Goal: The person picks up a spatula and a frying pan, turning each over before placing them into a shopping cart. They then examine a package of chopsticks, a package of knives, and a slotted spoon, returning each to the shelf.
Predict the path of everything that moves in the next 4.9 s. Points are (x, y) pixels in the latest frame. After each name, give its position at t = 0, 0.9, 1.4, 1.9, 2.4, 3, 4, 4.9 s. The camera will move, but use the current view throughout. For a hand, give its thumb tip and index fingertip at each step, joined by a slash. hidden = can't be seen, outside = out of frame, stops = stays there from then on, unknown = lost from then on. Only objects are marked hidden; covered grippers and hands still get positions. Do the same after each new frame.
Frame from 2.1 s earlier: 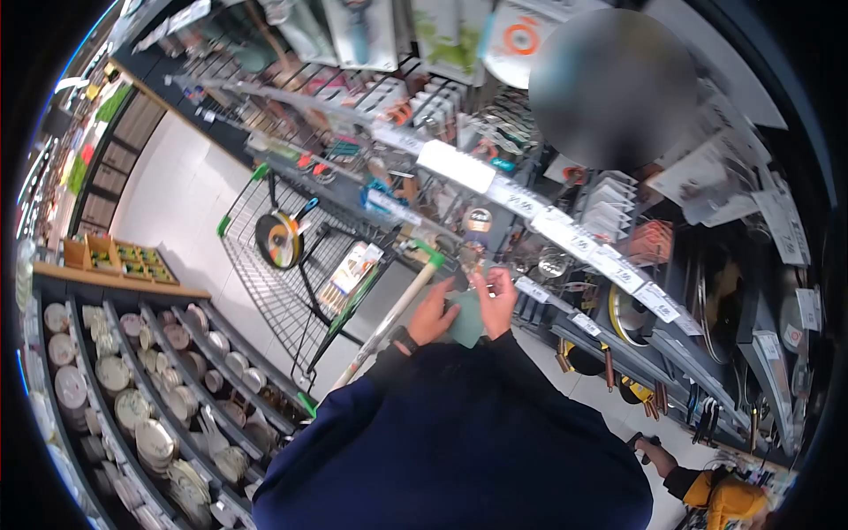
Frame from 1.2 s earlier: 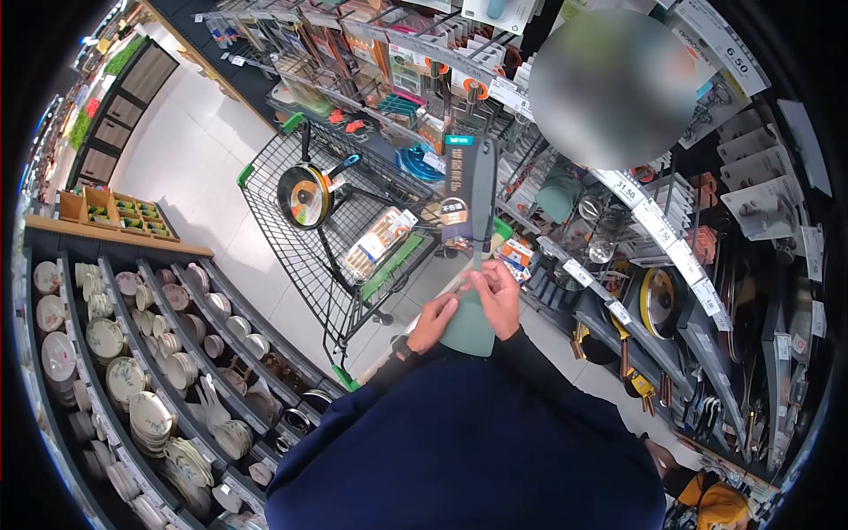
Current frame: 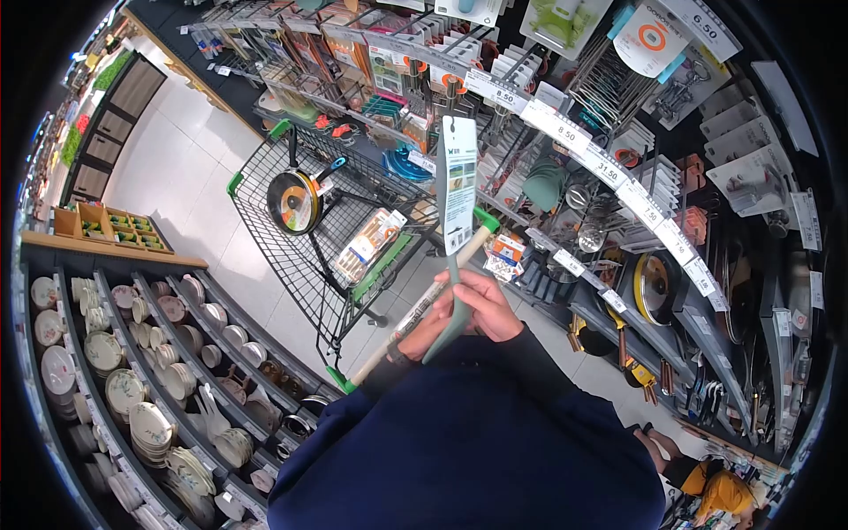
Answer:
green silicone spatula with card label: (450, 254) (462, 244) (470, 238) (473, 232) (481, 236) (496, 245) (491, 244) (490, 249)
left hand: (459, 308)/(467, 317) (465, 325)/(467, 322) (463, 323)/(467, 321) (462, 318)/(465, 314) (464, 323)/(464, 319) (479, 337)/(478, 334) (475, 333)/(472, 332) (473, 332)/(471, 327)
right hand: (456, 285)/(436, 276) (470, 280)/(449, 269) (475, 276)/(454, 261) (477, 270)/(457, 252) (482, 280)/(460, 261) (521, 229)/(483, 212) (510, 229)/(478, 217) (498, 235)/(481, 219)

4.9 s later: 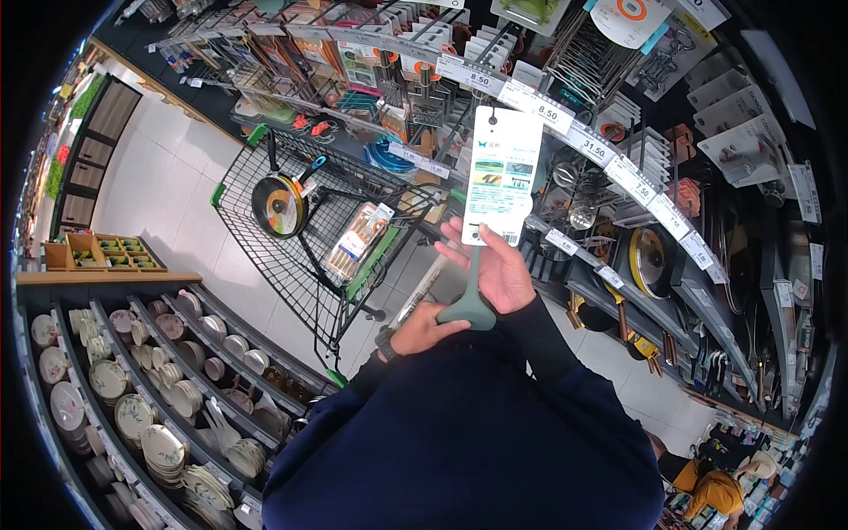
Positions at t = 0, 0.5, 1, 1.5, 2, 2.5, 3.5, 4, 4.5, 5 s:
green silicone spatula with card label: (477, 240) (476, 235) (480, 233) (479, 238) (449, 228) (411, 227) (435, 212) (397, 224) (333, 241) (347, 240)
left hand: (467, 325)/(466, 320) (468, 323)/(465, 319) (469, 318)/(462, 314) (467, 316)/(460, 310) (446, 311)/(443, 296) (397, 308)/(361, 292) (433, 295)/(435, 292) (378, 293)/(384, 291) (308, 266)/(314, 270) (325, 261)/(325, 262)
right hand: (483, 226)/(465, 210) (487, 225)/(471, 205) (482, 227)/(476, 209) (483, 225)/(477, 214) (446, 234)/(436, 227) (409, 224)/(388, 230) (443, 188)/(429, 185) (398, 197)/(388, 199) (405, 233)/(401, 231) (414, 226)/(412, 224)

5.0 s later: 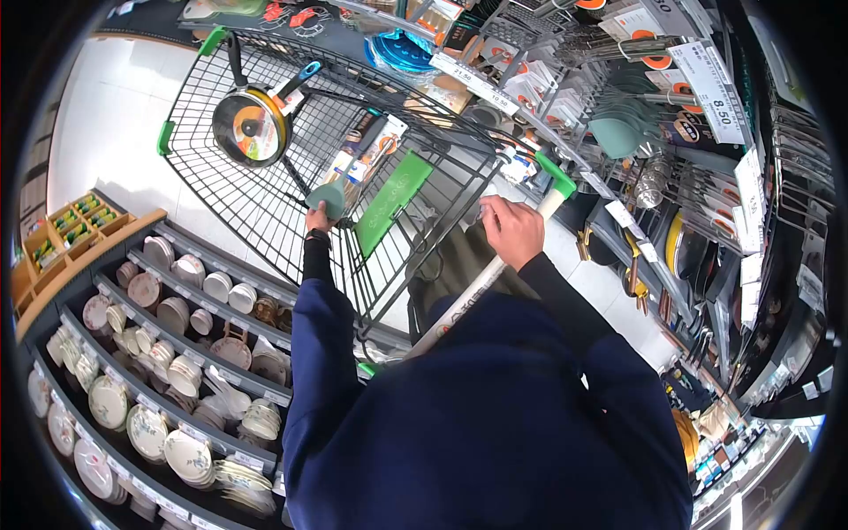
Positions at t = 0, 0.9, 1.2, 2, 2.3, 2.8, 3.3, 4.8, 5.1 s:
green silicone spatula with card label: (347, 164) (331, 143) (333, 151) stops
green silicone spatula with card label: hidden hidden hidden (638, 176) (652, 212) (642, 238) (609, 241) (570, 320) (571, 333)
left hand: (322, 198)/(322, 197) (321, 181)/(308, 182) (394, 182)/(398, 171) (562, 264)/(559, 246) (585, 257)/(574, 240) (603, 279)/(596, 265) (589, 315)/(581, 294) (522, 379)/(523, 350) (524, 384)/(526, 356)
right hand: (490, 208)/(488, 204) (492, 214)/(490, 213) (506, 216)/(504, 215) (648, 175)/(649, 169) (645, 238)/(651, 233) (650, 268)/(656, 261) (612, 270)/(607, 260) (590, 330)/(584, 304) (597, 351)/(586, 329)

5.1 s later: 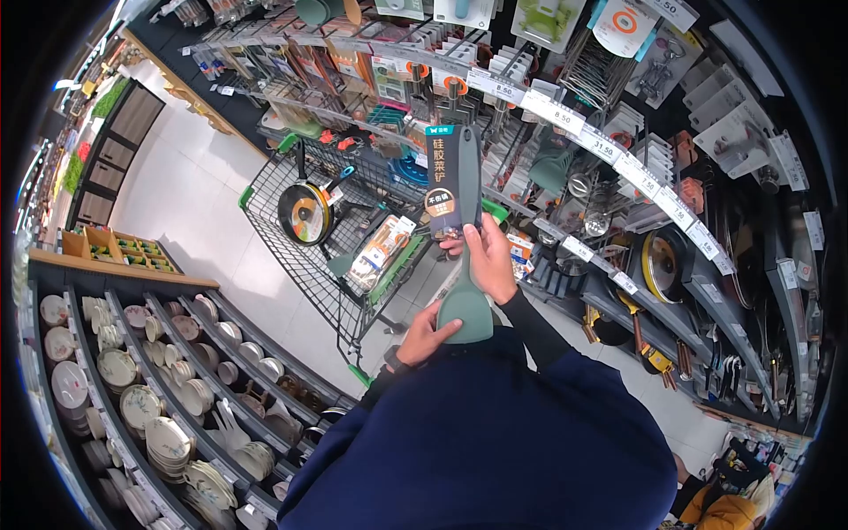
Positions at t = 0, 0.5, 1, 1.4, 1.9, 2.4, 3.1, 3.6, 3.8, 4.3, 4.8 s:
green silicone spatula with card label: (466, 241) (476, 238) (474, 242) (446, 233) (445, 242) (449, 241) (452, 244) (474, 243) (473, 244) (459, 236) (360, 262)
left hand: (460, 322)/(462, 304) (467, 320)/(471, 304) (457, 297)/(465, 296) (467, 297)/(472, 324) (459, 312)/(464, 342) (459, 312)/(464, 344) (458, 303)/(461, 330) (427, 308)/(436, 300) (421, 312)/(430, 303) (406, 297)/(416, 288) (332, 277)/(339, 276)
right hand: (468, 224)/(459, 216) (482, 229)/(483, 228) (476, 241)/(485, 233) (485, 243)/(493, 219) (457, 270)/(438, 262) (459, 274)/(440, 260) (458, 276)/(441, 259) (454, 260)/(448, 241) (447, 258)/(440, 240) (418, 236)/(414, 228) (428, 242)/(435, 246)

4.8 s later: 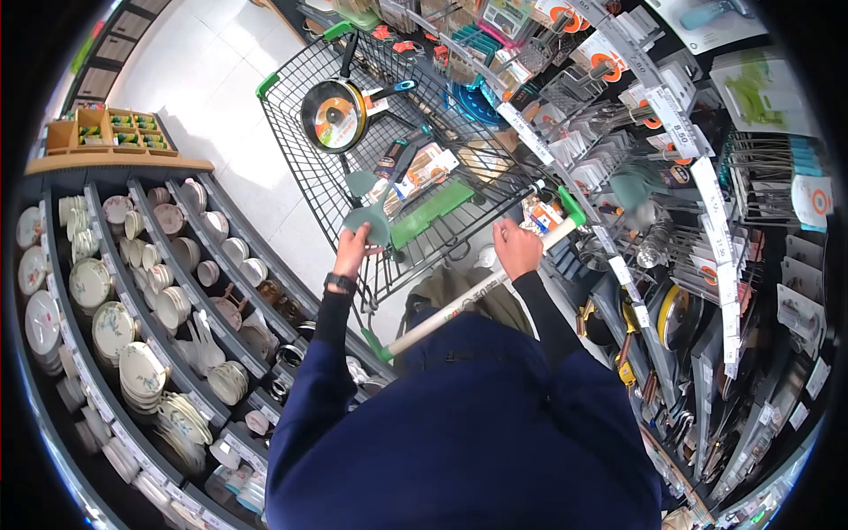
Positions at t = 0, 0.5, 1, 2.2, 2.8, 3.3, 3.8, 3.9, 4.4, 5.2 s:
green silicone spatula with card label: (387, 189) (392, 163) (390, 162) (441, 254) stops
yellow frying pan with glass lid: (334, 115) (334, 115) (334, 115) (334, 115) (334, 115) (334, 115) (334, 115) (334, 115) (334, 115) (381, 216)
wire shopping cart with green trim: (398, 172) (398, 172) (398, 172) (399, 194) (429, 236) (441, 261) (446, 278) (447, 289) (452, 275) (452, 275)
left hand: (366, 224)/(373, 222) (375, 179)/(373, 184) (367, 183)/(351, 176) (413, 294)/(405, 283) (444, 356)/(441, 349) (458, 380)/(457, 376) (467, 393)/(465, 390) (474, 395)/(470, 391) (536, 376)/(522, 363) (506, 363)/(502, 359)
right hand: (498, 225)/(503, 231) (513, 216)/(515, 234) (511, 216)/(514, 234) (486, 286)/(494, 290) (523, 366)/(530, 364) (535, 397)/(544, 394) (538, 411)/(547, 408) (537, 419)/(547, 414) (492, 279)/(498, 273) (420, 198)/(416, 190)

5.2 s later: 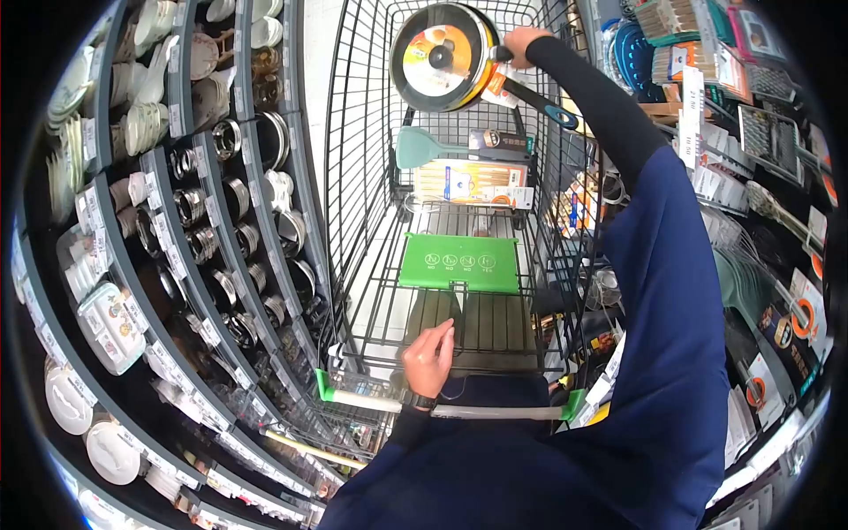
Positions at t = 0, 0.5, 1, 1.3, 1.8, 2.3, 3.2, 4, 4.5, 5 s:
yellow frying pan with glass lid: (443, 57) (414, 91) (511, 466) (516, 512) (557, 490) (596, 472) (616, 439) (611, 451) stops
wire shopping cart with green trim: (461, 172) (461, 172) (461, 172) (461, 172) (461, 172) (461, 172) (461, 172) (461, 172) (474, 179) (471, 157)
left hand: (449, 331)/(449, 322) (457, 354)/(458, 347) (415, 380)/(443, 361) (478, 481)/(510, 465) (547, 479)/(557, 464) (601, 466)/(608, 447) (613, 436)/(625, 423) (441, 433)/(439, 418) unknown
right hand: (517, 61)/(520, 51) (519, 199)/(546, 194) (481, 512)/(497, 505) (485, 511)/(496, 505) (521, 493)/(529, 490) (565, 475)/(572, 474) (584, 457)/(594, 454) (511, 460)/(521, 462) (493, 370)/(486, 358) (494, 344)/(489, 332)

